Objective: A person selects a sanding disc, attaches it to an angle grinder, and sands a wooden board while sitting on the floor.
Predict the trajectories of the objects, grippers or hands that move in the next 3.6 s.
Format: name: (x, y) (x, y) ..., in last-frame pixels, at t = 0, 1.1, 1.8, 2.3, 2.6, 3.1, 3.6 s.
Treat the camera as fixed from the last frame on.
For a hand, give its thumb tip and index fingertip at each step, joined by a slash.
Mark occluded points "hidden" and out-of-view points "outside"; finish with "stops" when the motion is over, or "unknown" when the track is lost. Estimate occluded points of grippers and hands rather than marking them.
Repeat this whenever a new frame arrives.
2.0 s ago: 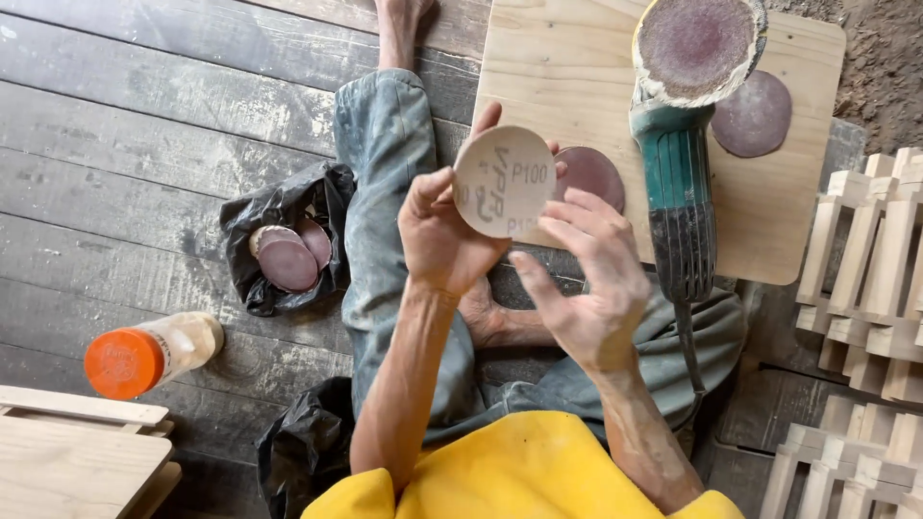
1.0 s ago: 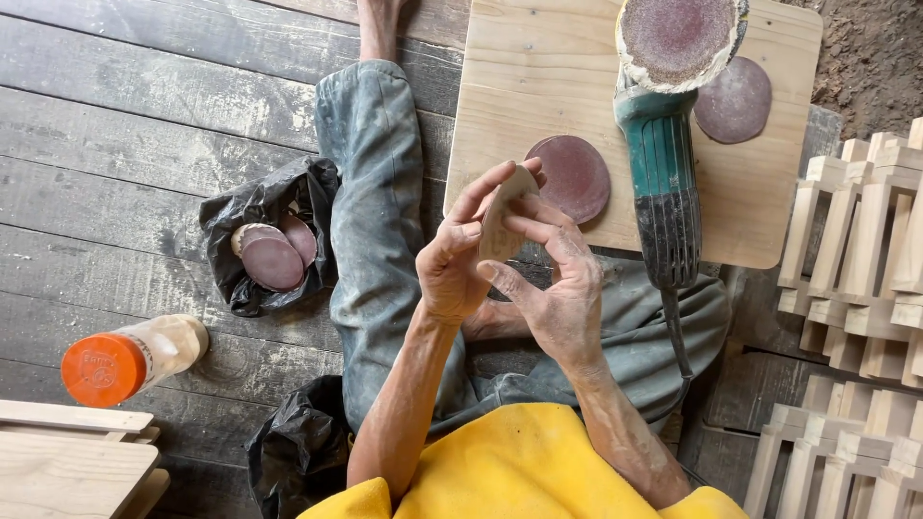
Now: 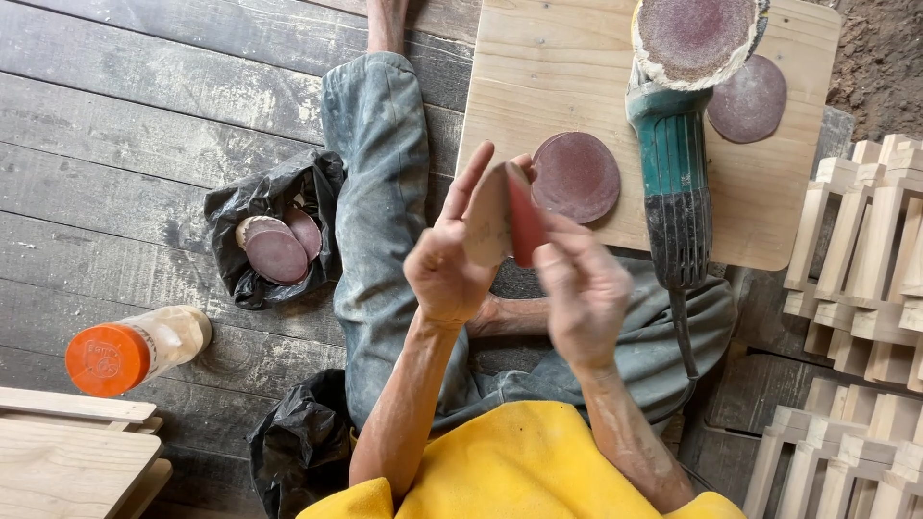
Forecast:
maroon P100 sanding disc: (503, 215) (456, 170) (450, 181) (474, 185) (464, 166) stops
stack of maroon sanding discs: (575, 177) (548, 201) (614, 197) hidden hidden hidden hidden
worn white-edged sanding disc: (697, 30) (697, 30) (697, 30) (697, 30) (697, 30) outside outside
left hand: (467, 237)/(489, 141) (425, 185)/(407, 155) (411, 200)/(399, 166) (416, 194)/(408, 165) (386, 186)/(378, 161) (653, 58)/outside (686, 8)/outside
right hand: (536, 249)/(527, 236) (541, 211)/(553, 163) (622, 141)/(600, 127) (530, 130)/(532, 103) (684, 25)/outside outside outside

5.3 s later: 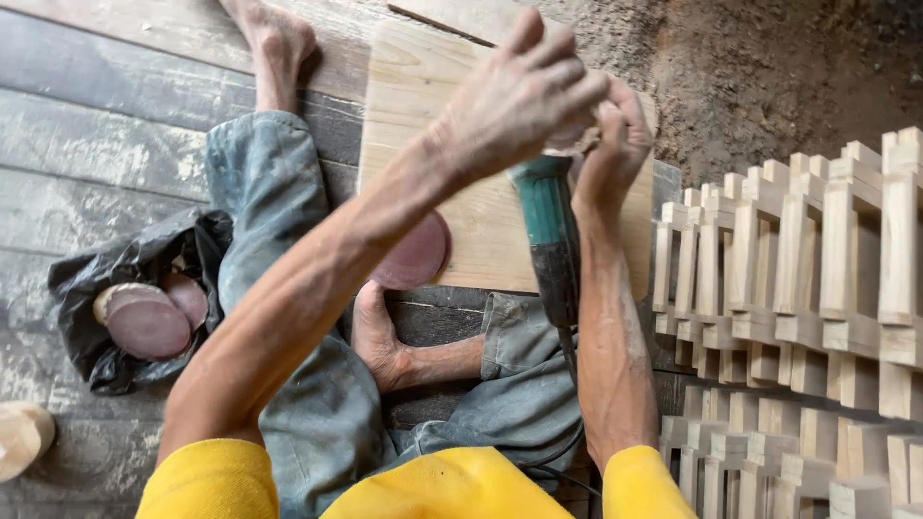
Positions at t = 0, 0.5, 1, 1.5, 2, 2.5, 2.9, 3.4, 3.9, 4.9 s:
worn white-edged sanding disc: (573, 133) (118, 341) (47, 373) outside outside outside outside outside outside hidden
black plastic bag of sanding discs: (138, 303) (138, 303) (138, 303) (138, 303) (138, 303) (138, 303) (157, 291) (119, 322) (61, 322) (93, 329)
crumpled black plastic bag: outside outside outside outside (75, 491) (138, 472) (138, 472) (138, 472) (138, 472) outside
left hand: (566, 113)/(592, 80) (107, 321)/(68, 317) (138, 490)/(39, 427) outside outside outside (145, 357)/(127, 348) (97, 397)/outside (89, 408)/outside outside

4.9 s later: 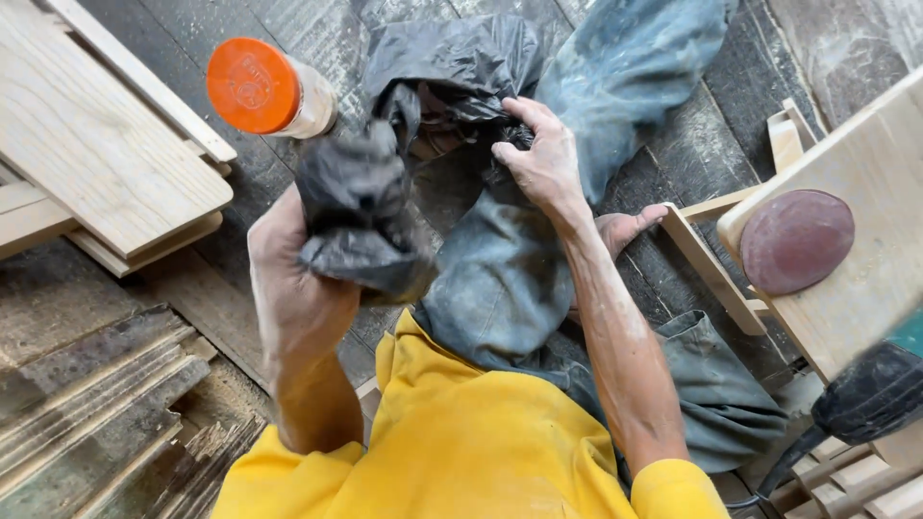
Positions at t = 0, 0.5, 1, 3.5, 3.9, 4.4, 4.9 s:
black plastic bag of sanding discs: (454, 84) (498, 92) (486, 62) (381, 167) (301, 315) (315, 266) (315, 266)
crumpled black plastic bag: (361, 209) (445, 94) (557, 107) hidden hidden hidden hidden
plastic jar with orange lid: (273, 92) (273, 92) (273, 92) (273, 92) (273, 92) (294, 144) hidden
left hand: (380, 212)/(380, 176) (463, 124)/(450, 82) (530, 163)/(513, 101) (345, 237)/(350, 221) (257, 313)/(265, 313) (315, 143)/(280, 109) (399, 175)/(368, 127)
right hand: (504, 148)/(506, 103) (525, 163)/(531, 124) (724, 213)/(801, 190) (893, 338)/(862, 310) (640, 223)/(629, 211) (897, 298)/outside (908, 343)/outside

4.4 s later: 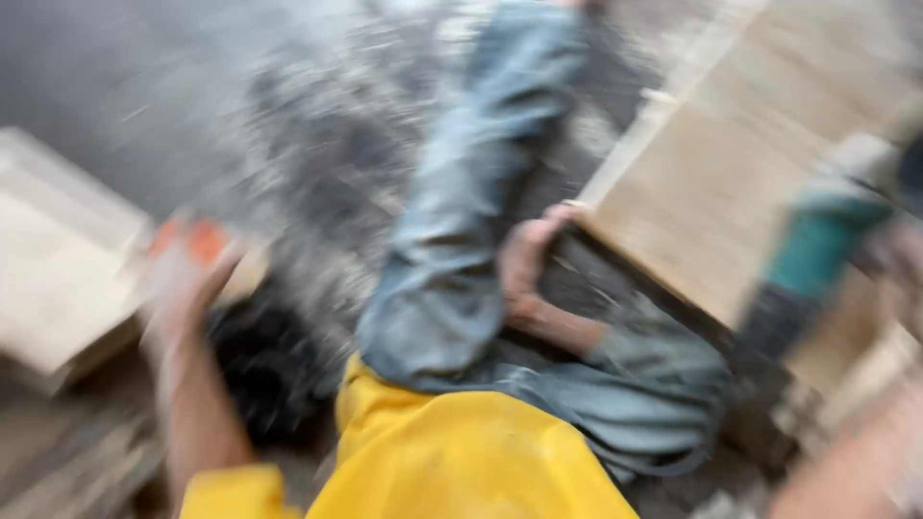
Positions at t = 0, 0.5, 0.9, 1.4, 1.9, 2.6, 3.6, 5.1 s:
dusty purple sanding disc: hidden (832, 235) outside outside outside outside (904, 146) (827, 192)
teal angle grinder: (808, 257) (808, 257) (808, 257) (808, 257) (808, 257) (808, 257) (808, 257) (753, 272)
left hand: (236, 248)/(198, 229) (299, 251)/(250, 222) (827, 217)/(842, 188) outside/(922, 80) (886, 198)/outside outside (883, 102)/(881, 91) (883, 164)/(895, 106)
right hand: (795, 193)/(839, 166) (825, 229)/(878, 220) outside outside outside outside outside (727, 302)/(795, 269)

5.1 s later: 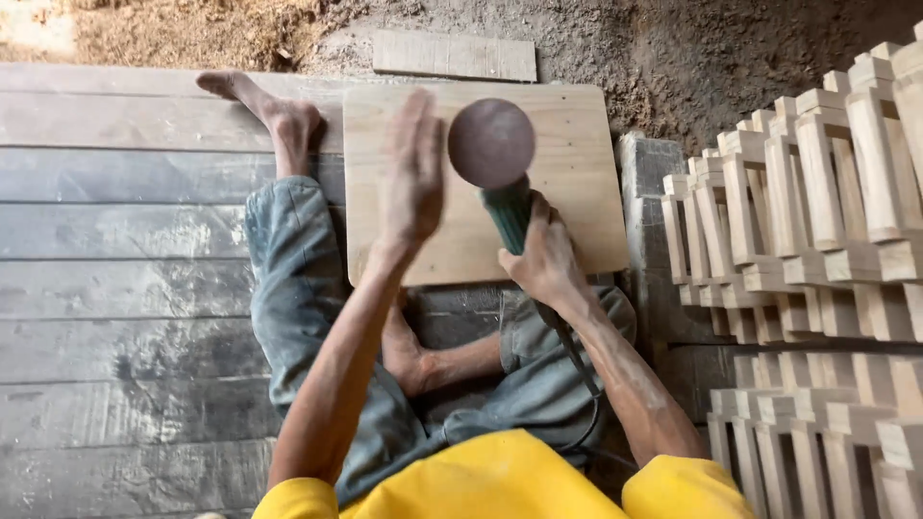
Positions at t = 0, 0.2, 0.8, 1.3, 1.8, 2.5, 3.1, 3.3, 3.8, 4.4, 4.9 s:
dusty purple sanding disc: (492, 143) (536, 201) (573, 376) (540, 362) (512, 350) (529, 347) hidden hidden hidden hidden hidden
teal angle grinder: (512, 219) (558, 287) (538, 480) outside (557, 478) (575, 437) (521, 440) (540, 442) (512, 331) (512, 307) (350, 236)
left hand: (438, 130)/(428, 94) (382, 186)/(343, 162) (516, 357)/(576, 366) (509, 342)/(531, 344) (505, 325)/(523, 315) (501, 338)/(517, 334) (469, 334)/(498, 298) (415, 326)/(484, 288) (568, 441)/(538, 413) (566, 415)/(546, 389) (385, 263)/(364, 252)
right hand: (512, 252)/(533, 196) (544, 307)/(577, 244) (530, 498)/(547, 408) outside/(508, 510) (605, 492)/(544, 422) (632, 456)/(575, 424) (578, 466)/(523, 414) (568, 460)/(520, 405) (547, 323)/(512, 317) (557, 275)/(515, 311) (368, 253)/(377, 240)

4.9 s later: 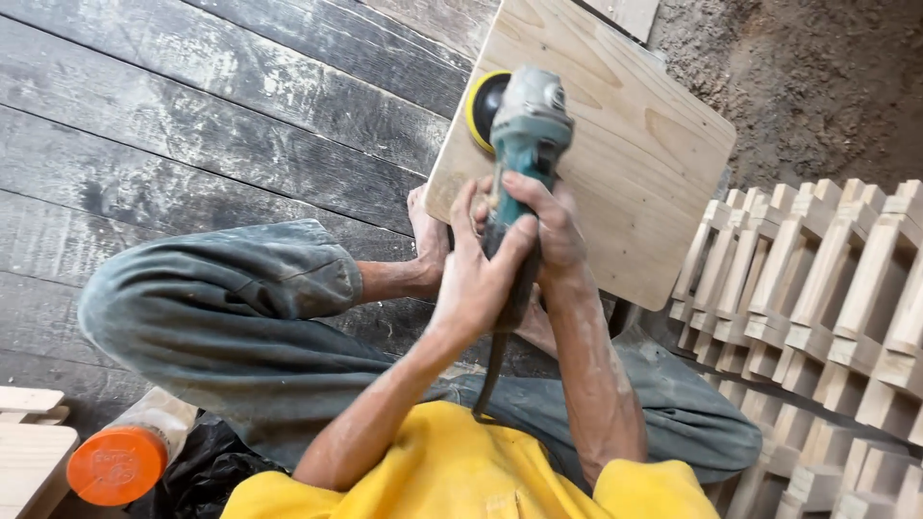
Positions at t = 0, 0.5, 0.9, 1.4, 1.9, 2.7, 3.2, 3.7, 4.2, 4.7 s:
teal angle grinder: (524, 176) (488, 152) (505, 165) (692, 250) (725, 275) (633, 236) (728, 300) (472, 253) (469, 294) (551, 334)
left hand: (539, 218)/(480, 177) (497, 203)/(458, 162) (507, 219)/(469, 177) (703, 302)/(650, 247) (723, 312)/(681, 273) (646, 294)/(596, 241) (731, 338)/(690, 300) (486, 309)/(440, 257) (481, 356)/(433, 296) (561, 384)/(518, 323)
right hand: (492, 183)/(496, 167) (446, 150)/(454, 154) (478, 187)/(468, 178) (658, 240)/(660, 239) (710, 265)/(706, 262) (594, 237)/(595, 234) (713, 295)/(707, 294) (430, 267)/(440, 252) (446, 312)/(436, 288) (533, 347)/(521, 312)

